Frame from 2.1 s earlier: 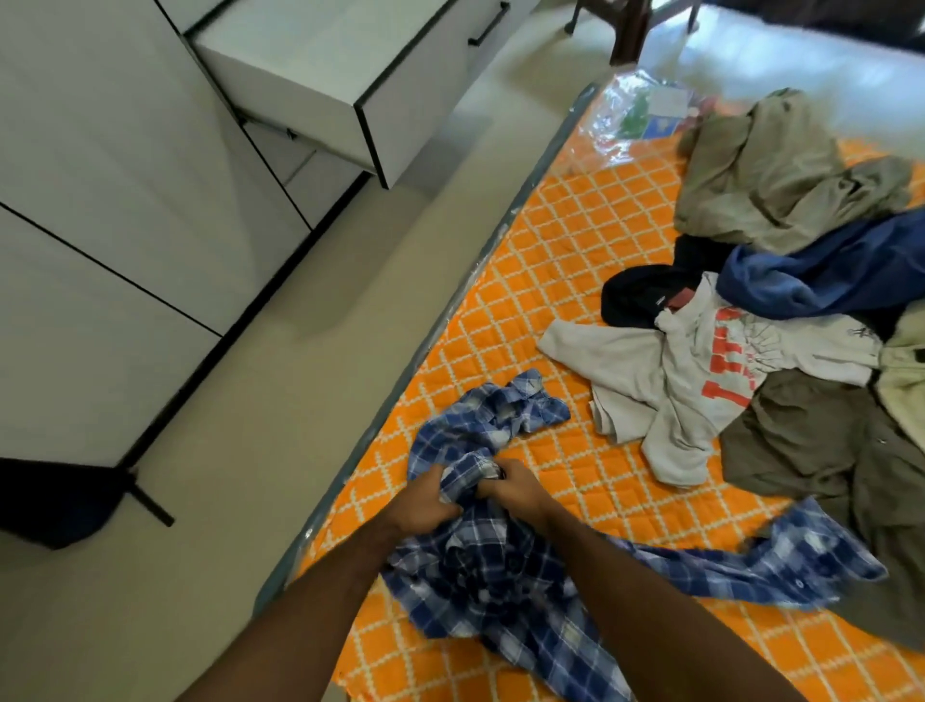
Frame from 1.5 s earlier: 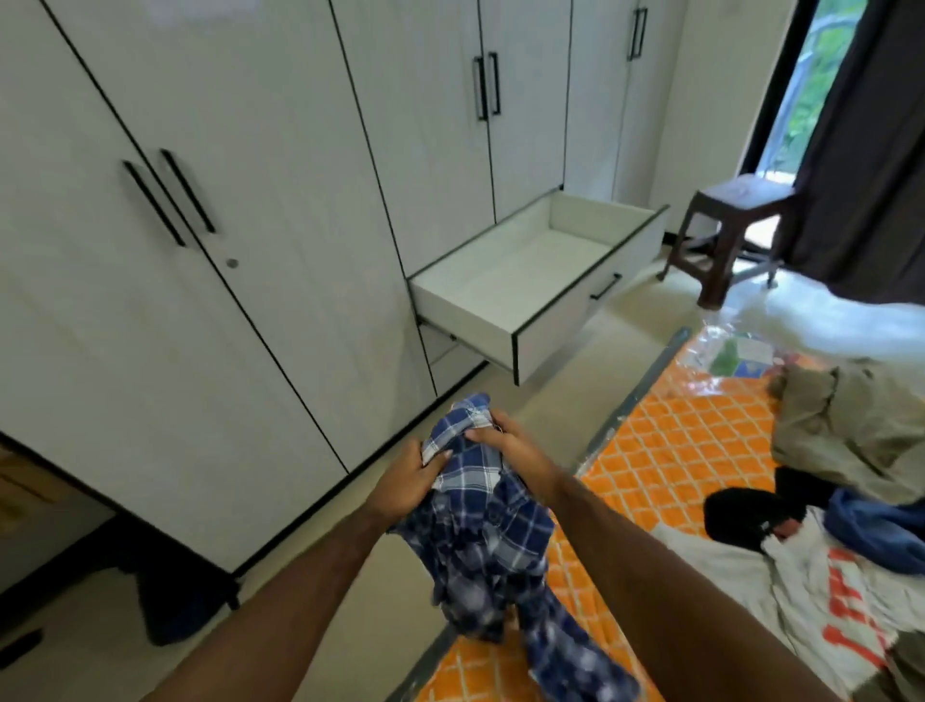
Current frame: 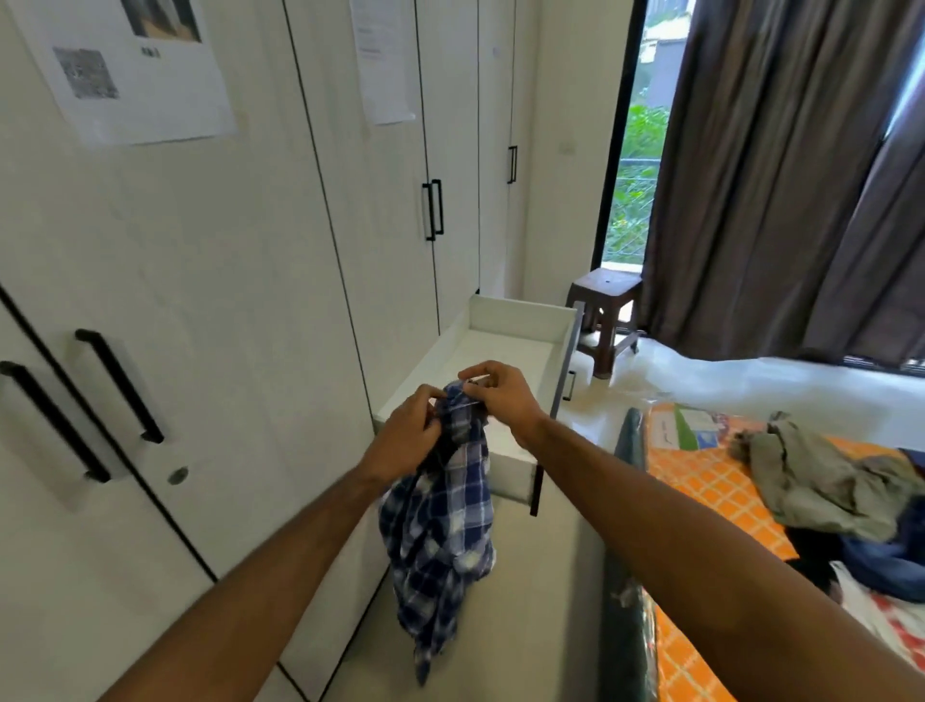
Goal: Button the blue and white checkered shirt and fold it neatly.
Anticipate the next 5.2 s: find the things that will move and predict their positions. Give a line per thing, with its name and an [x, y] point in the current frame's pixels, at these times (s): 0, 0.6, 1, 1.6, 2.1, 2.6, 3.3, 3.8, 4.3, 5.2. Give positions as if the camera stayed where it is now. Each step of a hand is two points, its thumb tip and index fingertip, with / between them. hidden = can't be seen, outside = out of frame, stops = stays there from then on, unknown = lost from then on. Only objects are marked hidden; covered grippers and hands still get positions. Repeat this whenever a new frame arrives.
blue and white checkered shirt: [441, 514] [518, 438] [560, 415] [600, 395] [614, 364] [643, 374] [689, 420] [769, 384] [803, 431] [679, 586]
left hand: [442, 417]/[446, 402] [565, 258]/[585, 259] [589, 244]/[604, 249] [636, 279]/[615, 283] [644, 241]/[651, 241] [649, 247]/[658, 256] [707, 312]/[704, 312] [873, 232]/[878, 208] [891, 292]/[885, 277] [759, 553]/[750, 524]
right hand: [466, 390]/[461, 382] [569, 372]/[567, 355] [630, 345]/[621, 351] [663, 340]/[674, 323] [680, 325]/[693, 313] [734, 310]/[757, 322] [833, 301]/[846, 325] [883, 265]/[891, 227] [906, 314]/[902, 294] [793, 595]/[831, 579]

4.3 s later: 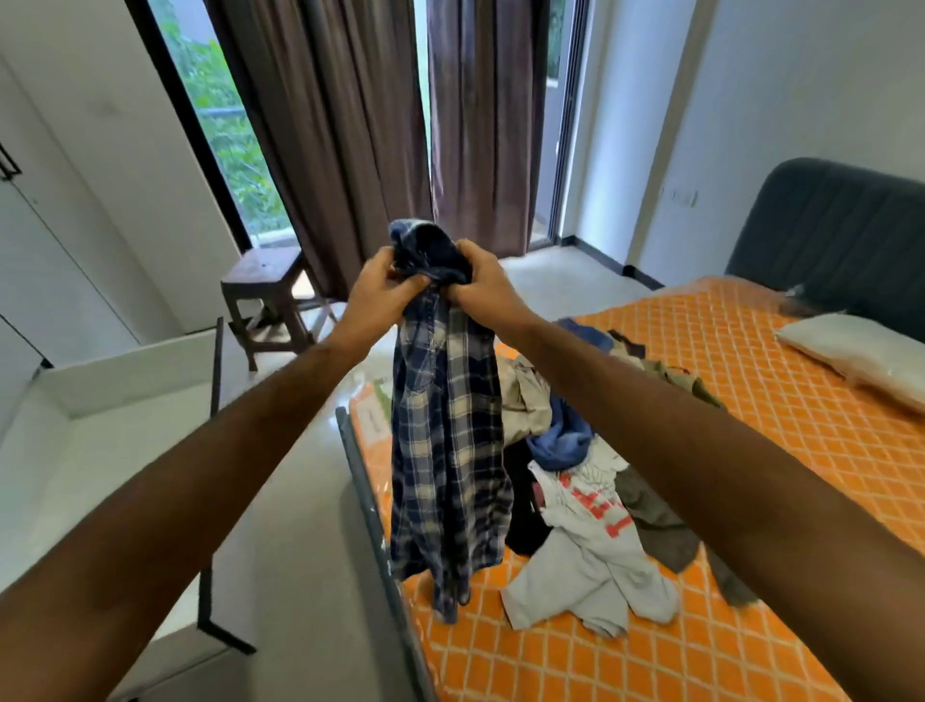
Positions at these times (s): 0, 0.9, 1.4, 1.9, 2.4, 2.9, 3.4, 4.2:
blue and white checkered shirt: [448, 420] [443, 577] [438, 567] [408, 548] [432, 521] [458, 475] stops
white T-shirt with red print: [590, 550] [590, 550] [584, 538] [588, 521] [667, 545] [630, 462] stops
black garment: [523, 507] [523, 507] [523, 504] [516, 513] [626, 493] [648, 496] [648, 496] [721, 605]
khaki trousers: [523, 398] [523, 398] [523, 398] [523, 398] [523, 398] [511, 403] [535, 413] [589, 434]
blue jeans: [564, 427] [564, 427] [564, 427] [564, 427] [564, 427] [564, 427] [662, 419] [779, 521]
light green cargo shorts: [676, 384] [676, 384] [676, 384] [676, 384] [676, 384] [681, 417] [682, 418] [803, 453]
left hand: [427, 279]/[417, 261] [480, 514]/[467, 485] [488, 494]/[486, 476] [491, 493]/[495, 466] [554, 485]/[535, 457] [575, 427]/[536, 407] [598, 439]/[588, 432] [713, 480]/[695, 472]
right hand: [450, 298]/[441, 275] [514, 534]/[532, 494] [515, 532]/[534, 497] [529, 535]/[528, 506] [672, 473]/[663, 461] [631, 433]/[648, 406] [655, 443]/[644, 432] [759, 591]/[779, 541]

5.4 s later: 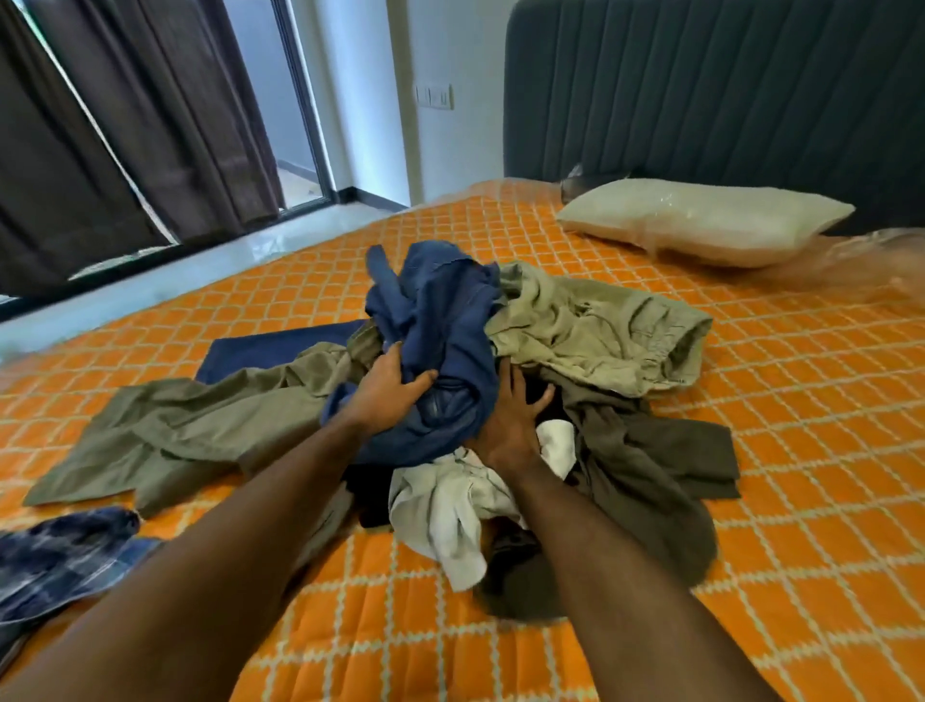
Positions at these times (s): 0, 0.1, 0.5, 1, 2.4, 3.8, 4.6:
blue and white checkered shirt: [58, 564] [58, 564] [58, 564] outside hidden hidden hidden
white T-shirt with red print: [455, 507] [452, 513] [484, 549] [414, 696] stops
black garment: [535, 398] [540, 402] [476, 459] stops
blue jeans: [434, 347] [432, 349] [378, 378] stops
left hand: [436, 371]/[420, 349] [435, 372]/[414, 342] [143, 617]/[115, 561] outside unknown
right hand: [452, 415]/[482, 362] [453, 417]/[484, 364] [384, 550]/[379, 514] outside outside unknown

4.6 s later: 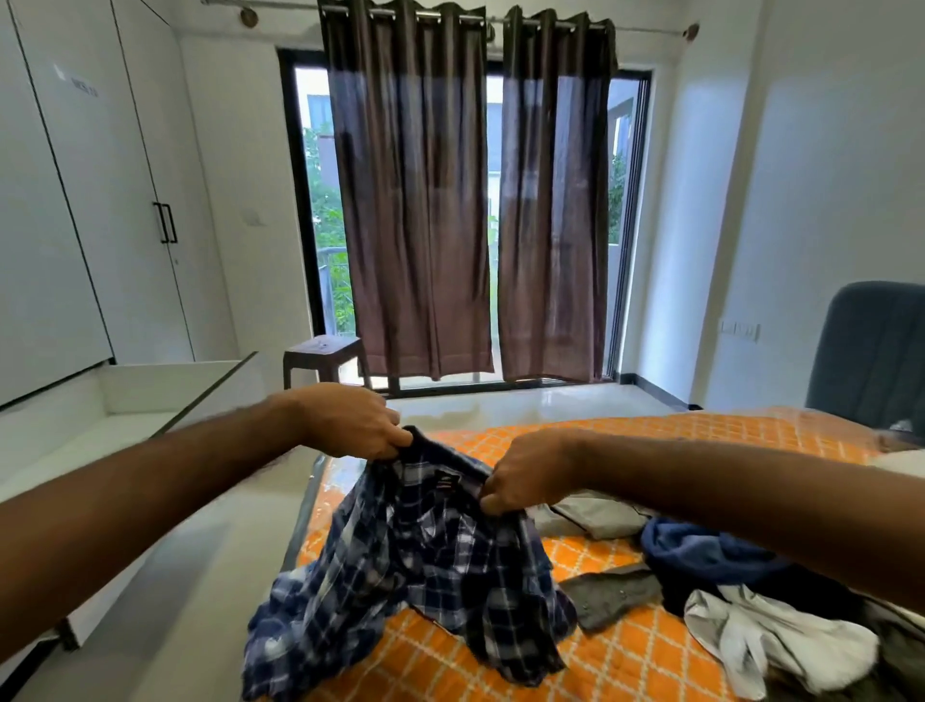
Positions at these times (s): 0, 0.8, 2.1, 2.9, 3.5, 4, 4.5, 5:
blue and white checkered shirt: [419, 557] [420, 392] [464, 324] [537, 302] [538, 409] [471, 590] [477, 617] [471, 607]
khaki trousers: [593, 517] [593, 517] [593, 517] [593, 517] [593, 517] [593, 517] [593, 517] [575, 470]
dark olive shirt: [614, 593] [614, 593] [614, 593] [614, 593] [614, 593] [614, 593] [614, 593] [567, 531]
left hand: [366, 430]/[377, 439] [411, 212]/[398, 208] [451, 111]/[440, 81] [459, 114]/[443, 133] [393, 320]/[387, 311] [373, 490]/[372, 487] [475, 551]/[474, 536] [524, 580]/[523, 553]
right hand: [528, 480]/[499, 492] [504, 245]/[501, 233] [488, 131]/[478, 120] [607, 44]/[598, 18] [590, 197]/[585, 188] [505, 458]/[496, 450] [554, 561]/[550, 536] [565, 539]/[558, 505]

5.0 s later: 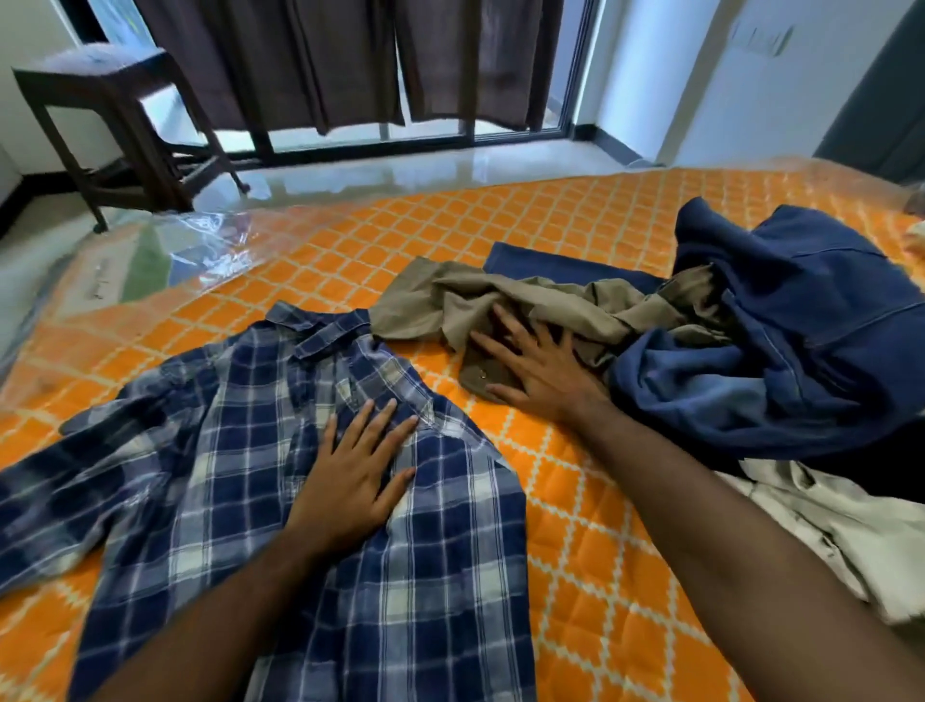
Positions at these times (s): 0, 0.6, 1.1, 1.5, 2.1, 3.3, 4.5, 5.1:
blue and white checkered shirt: [318, 521] [321, 481] [325, 530] [328, 518] [350, 542] [369, 585] [380, 598] [378, 634]
khaki trousers: [520, 311] [584, 288] [646, 285] stops
dark olive shirt: [491, 379] [606, 368] hidden hidden hidden outside stops
left hand: [412, 471]/[413, 419] [431, 396]/[424, 354] [424, 402]/[412, 357] [296, 408]/[271, 377] [306, 401]/[287, 366] outside/[315, 627] outside outside
right hand: [488, 385]/[479, 331] [575, 292]/[568, 279] [431, 418]/[455, 410] [481, 353]/[488, 357] [395, 438]/[394, 406] outside/[520, 673] outside outside

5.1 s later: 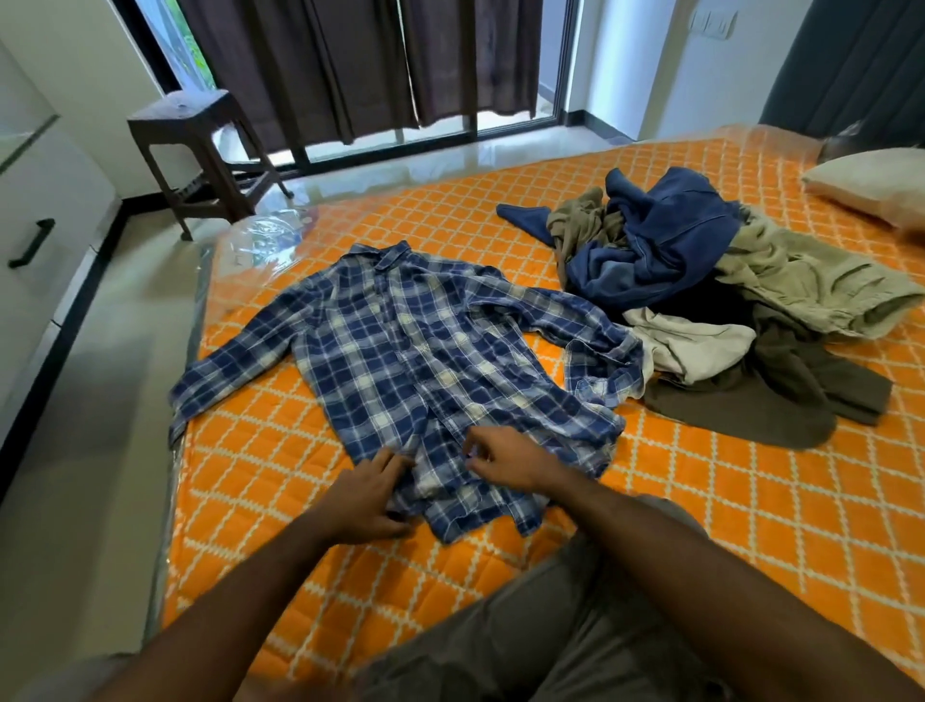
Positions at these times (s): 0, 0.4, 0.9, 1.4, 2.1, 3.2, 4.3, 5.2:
blue and white checkered shirt: [426, 376] [421, 376] [425, 376] [406, 397] [402, 394] [394, 399] [403, 389] [405, 391]
left hand: [418, 524]/[412, 465] [349, 473]/[355, 473] [308, 414]/[321, 408] [305, 419]/[317, 410] [298, 539]/[315, 514] [280, 565]/[288, 543] [439, 443]/[436, 437] [441, 446]/[438, 445]
right hand: [467, 467]/[469, 454] [459, 448]/[466, 452] [427, 500]/[430, 462] [317, 578]/[300, 577] [428, 458]/[431, 448] [404, 483]/[405, 477] [458, 471]/[468, 443] [511, 424]/[508, 422]

